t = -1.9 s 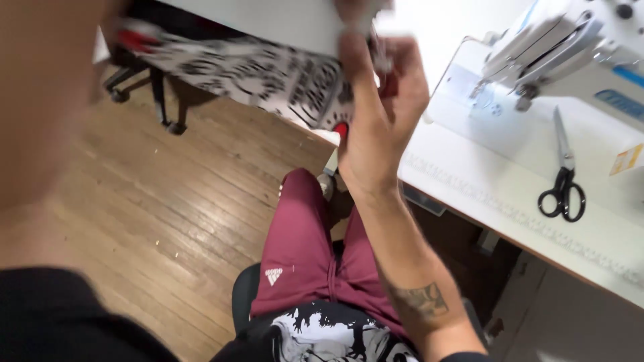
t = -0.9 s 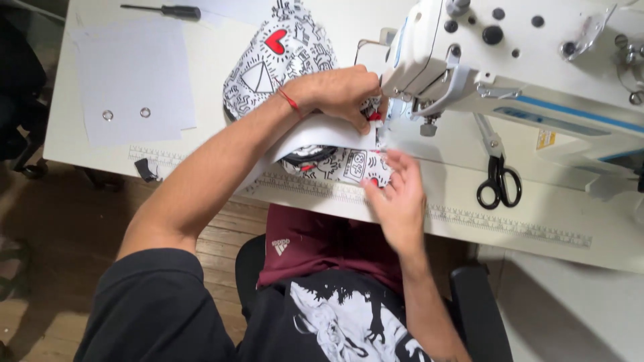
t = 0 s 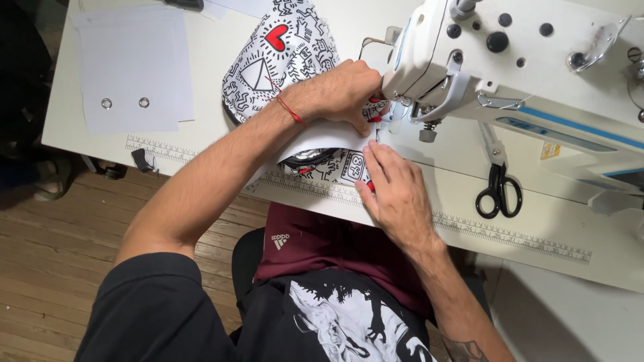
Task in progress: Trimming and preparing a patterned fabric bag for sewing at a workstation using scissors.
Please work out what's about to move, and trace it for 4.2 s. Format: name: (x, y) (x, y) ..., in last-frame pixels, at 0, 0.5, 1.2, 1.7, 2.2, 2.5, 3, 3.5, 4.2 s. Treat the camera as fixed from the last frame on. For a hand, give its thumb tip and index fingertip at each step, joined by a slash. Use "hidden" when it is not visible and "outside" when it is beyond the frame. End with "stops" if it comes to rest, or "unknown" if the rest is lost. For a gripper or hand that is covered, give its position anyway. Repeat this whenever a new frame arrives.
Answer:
patterned fabric bag with white strap: (305, 90) (302, 82) (308, 76) (305, 67) (302, 75) (306, 72) (318, 61) stops
left hand: (366, 137)/(363, 104) (372, 111)/(376, 69) (351, 153)/(370, 129) (361, 164)/(359, 124) (340, 150)/(360, 129) (344, 152)/(362, 127) (354, 137)/(385, 110) (352, 139)/(382, 116) (354, 135)/(386, 111)
right hand: (357, 181)/(367, 147) (353, 181)/(369, 141) (352, 170)/(368, 141) (351, 168)/(365, 134) (350, 169)/(365, 136) (358, 168)/(367, 133) (370, 155)/(381, 122) stops

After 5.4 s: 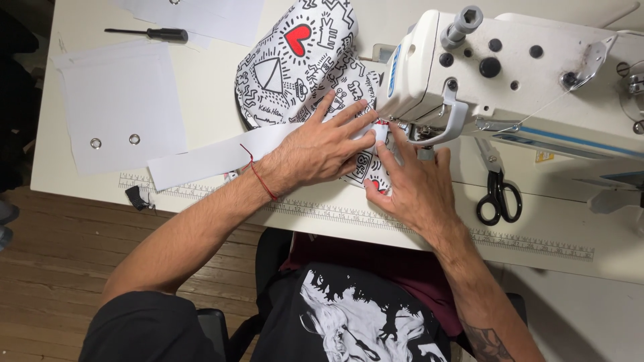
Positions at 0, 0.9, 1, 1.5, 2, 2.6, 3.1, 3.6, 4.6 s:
left hand: (352, 158)/(377, 135) (352, 158)/(377, 134) (352, 158)/(378, 133) (353, 157)/(372, 134) (358, 149)/(373, 137) (364, 135)/(367, 135) (364, 146)/(373, 140) stops
right hand: (367, 179)/(380, 143) (363, 178)/(375, 139) (362, 178)/(374, 139) (364, 176)/(375, 139) (368, 177)/(379, 148) (370, 179)/(367, 168) (371, 184)/(368, 174) (373, 172)/(380, 156) (372, 176)/(375, 159)

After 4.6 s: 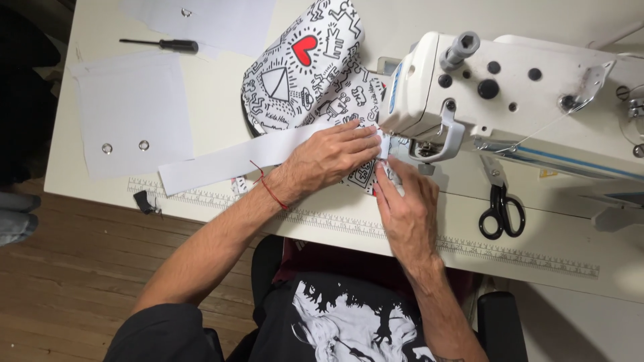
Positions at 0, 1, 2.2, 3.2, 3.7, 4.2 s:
left hand: (371, 156)/(380, 149) (365, 160)/(378, 149) (369, 131)/(373, 131) (366, 142)/(377, 141) (370, 152)/(378, 150) (369, 147)/(377, 143)
right hand: (377, 184)/(380, 167) (375, 182)/(382, 160) (376, 183)/(383, 162) (358, 202)/(354, 188) (379, 195)/(383, 178) (375, 183)/(383, 170)

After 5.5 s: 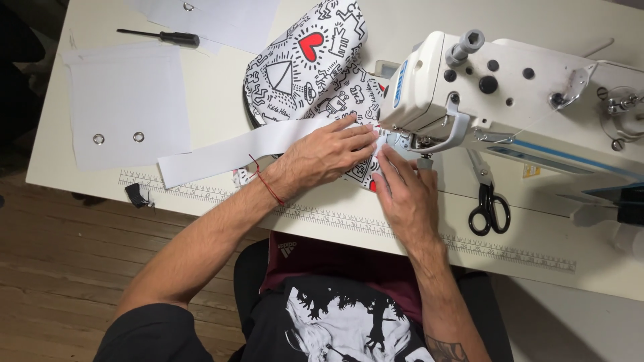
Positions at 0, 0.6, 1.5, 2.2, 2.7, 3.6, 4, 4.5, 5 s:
patterned fabric bag with white strap: (316, 94) (316, 94) (313, 90) (315, 91) (314, 92) (318, 84) (319, 84) (319, 81) (317, 77)
left hand: (362, 157)/(376, 146) (361, 155)/(380, 144) (352, 147)/(368, 145) (351, 151)/(370, 146) (351, 149)/(370, 145) (360, 145)/(380, 140) (359, 146)/(380, 140) (356, 150)/(376, 142) (352, 144)/(374, 138)
right hand: (374, 174)/(379, 157) (399, 181)/(408, 161) (529, 221)/(564, 205) (528, 224)/(556, 205) (528, 223)/(559, 215) (368, 176)/(379, 150) (367, 176)/(381, 149) (367, 176)/(382, 149) (413, 194)/(433, 174)

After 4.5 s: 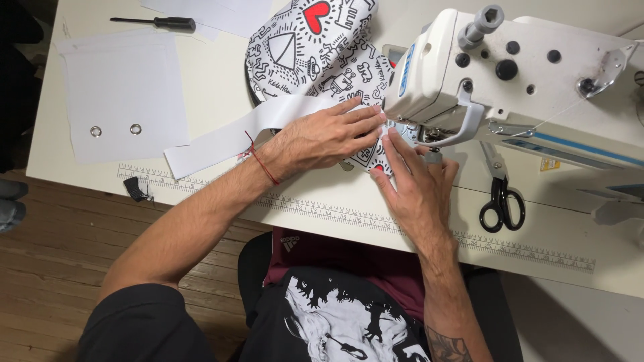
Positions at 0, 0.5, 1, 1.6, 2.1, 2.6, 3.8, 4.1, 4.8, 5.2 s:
left hand: (359, 142)/(381, 133) (355, 136)/(378, 129) (356, 132)/(379, 124) (356, 127)/(379, 121) (356, 123)/(379, 118) (356, 121)/(379, 116) (358, 118)/(381, 113) (358, 119)/(382, 114) stops
right hand: (370, 170)/(387, 141) (420, 189)/(441, 168) (530, 195)/(556, 181) (548, 212)/(609, 201) (543, 209)/(612, 204) (540, 208)/(613, 205) (538, 210)/(612, 206) (541, 222)/(584, 204) stops

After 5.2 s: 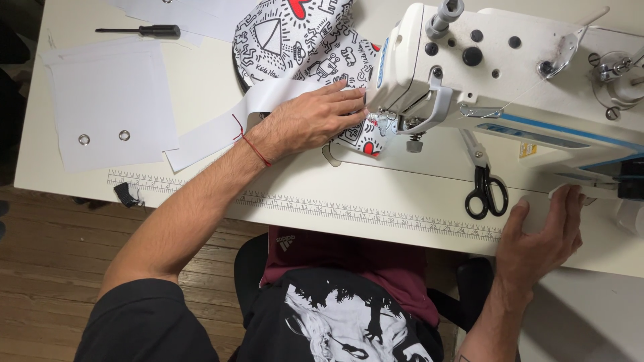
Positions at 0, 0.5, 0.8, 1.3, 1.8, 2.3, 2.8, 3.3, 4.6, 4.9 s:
patterned fabric bag with white strap: (305, 58) (308, 58) (304, 56) (292, 63) (246, 77) (243, 71) (254, 80) (256, 83) (263, 83) (264, 84)
black-handled scissors: (482, 171) (482, 171) (479, 169) (484, 186) (450, 228) (358, 201) (354, 184) (359, 203) (348, 182) (350, 186)
left hand: (346, 119)/(366, 113) (343, 122)/(368, 112) (370, 133)/(359, 113) (353, 136)/(350, 108) (310, 133)/(311, 119) (298, 119)/(306, 111) (307, 126)/(313, 120) (325, 141)/(325, 123) (333, 157)/(335, 155) (332, 155)/(335, 154)
right hand: (524, 206)/(563, 187) (514, 207)/(542, 196) (473, 208)/(495, 189) (482, 222)/(510, 201) (441, 276)/(442, 240) (377, 219)/(343, 228) (361, 202)/(341, 211) (369, 222)/(345, 226) (339, 210)/(334, 215) (340, 214)/(338, 218)

